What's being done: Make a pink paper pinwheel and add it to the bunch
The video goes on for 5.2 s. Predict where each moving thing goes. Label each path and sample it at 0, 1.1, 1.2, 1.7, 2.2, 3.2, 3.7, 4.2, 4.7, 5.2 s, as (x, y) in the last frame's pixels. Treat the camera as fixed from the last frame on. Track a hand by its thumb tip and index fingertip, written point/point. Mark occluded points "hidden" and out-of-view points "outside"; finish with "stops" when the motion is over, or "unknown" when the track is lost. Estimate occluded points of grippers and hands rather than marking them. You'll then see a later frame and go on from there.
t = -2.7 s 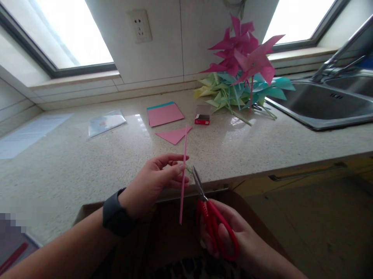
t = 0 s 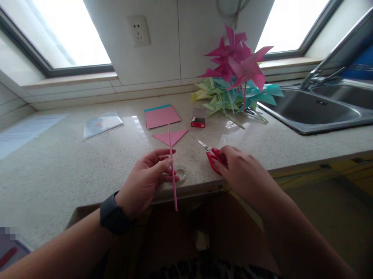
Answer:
pink straw: (173, 166) (170, 157) (171, 159) (170, 158) (171, 158) (175, 156) (175, 159) (171, 109) (164, 127) (170, 128)
small clear tape roll: (181, 174) (179, 170) (182, 171) hidden hidden (213, 131) stops
left hand: (177, 159)/(176, 153) (174, 158)/(171, 149) (173, 158)/(172, 150) (172, 157)/(172, 149) (174, 158)/(174, 149) (178, 166)/(178, 147) (178, 166)/(179, 144) (180, 170)/(184, 169) (181, 173)/(187, 172) (182, 175)/(188, 171)
right hand: (215, 159)/(218, 161) (184, 178)/(184, 170) (184, 182)/(184, 176) (212, 128)/(215, 131) (201, 132)/(200, 134) (171, 158)/(172, 163) (171, 160)/(171, 165) (173, 114)/(175, 115) (165, 130)/(167, 125) (199, 138)/(198, 138)

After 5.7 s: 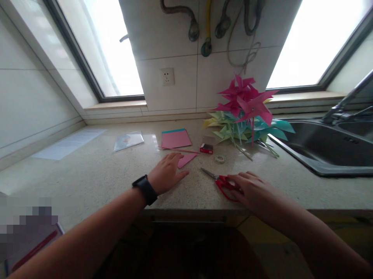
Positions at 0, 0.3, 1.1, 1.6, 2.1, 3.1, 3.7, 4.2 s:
red-handled scissors: (223, 183) (223, 183) (226, 179) stops
creased pink paper with slits: (186, 159) (185, 158) (170, 167) (178, 186) (180, 195) (177, 189) (187, 185) (190, 183)
left hand: (188, 170)/(186, 156) (187, 167)/(184, 156) (177, 169)/(174, 169) (178, 172)/(178, 170) (180, 181)/(180, 176) (178, 177)/(180, 178) (173, 178)/(174, 176) (183, 186)/(184, 190)
right hand: (231, 187)/(225, 183) (234, 191)/(229, 183) (234, 186)/(230, 177) (226, 183)/(223, 174) (190, 198)/(189, 189) (187, 222)/(182, 211) (203, 203)/(195, 200) (197, 205)/(200, 207)

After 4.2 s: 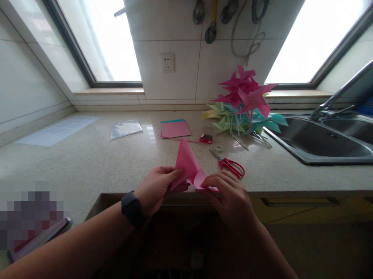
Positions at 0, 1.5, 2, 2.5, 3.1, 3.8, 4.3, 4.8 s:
creased pink paper with slits: (191, 170) (189, 179) (189, 179) (189, 175) (188, 173) (189, 164) stops
left hand: (186, 171)/(187, 175) (175, 172)/(175, 164) (188, 188)/(191, 172) (187, 189)/(189, 169) (183, 196)/(186, 191) (183, 182)/(186, 176) (183, 178)/(184, 179) (183, 175)/(179, 178)
right hand: (200, 187)/(203, 189) (206, 174)/(188, 159) (201, 183)/(190, 174) (200, 180)/(191, 170) (203, 179)/(194, 169) (188, 180)/(187, 181) (184, 178)/(185, 178) (183, 178)/(189, 180)

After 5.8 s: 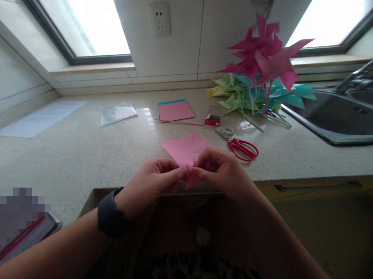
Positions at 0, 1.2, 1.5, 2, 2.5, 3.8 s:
red-handled scissors: (238, 146) (237, 148) (243, 170) (216, 215) (214, 211) (209, 211)
right hand: (189, 170)/(198, 170) (239, 151)/(245, 154) (239, 180)/(236, 176) (210, 226)/(215, 224) (204, 219)/(213, 222) (196, 219)/(206, 221)

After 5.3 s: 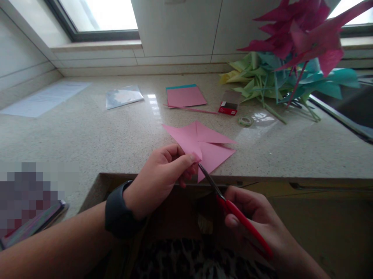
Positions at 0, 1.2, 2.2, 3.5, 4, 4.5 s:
red-handled scissors: (231, 208) (255, 202) (268, 209) (229, 165) (229, 161) (232, 160)
creased pink paper with slits: (199, 145) (204, 144) (203, 145) (211, 147) stops
left hand: (202, 154)/(195, 164) (199, 160)/(198, 161) (209, 192)/(220, 167) (214, 169)/(208, 169) (213, 177)/(207, 173) (209, 166)/(207, 177)
right hand: (222, 216)/(230, 220) (243, 207)/(249, 215) (256, 213)/(260, 222) (212, 174)/(220, 171) (210, 165)/(218, 167) (211, 167)/(220, 165)

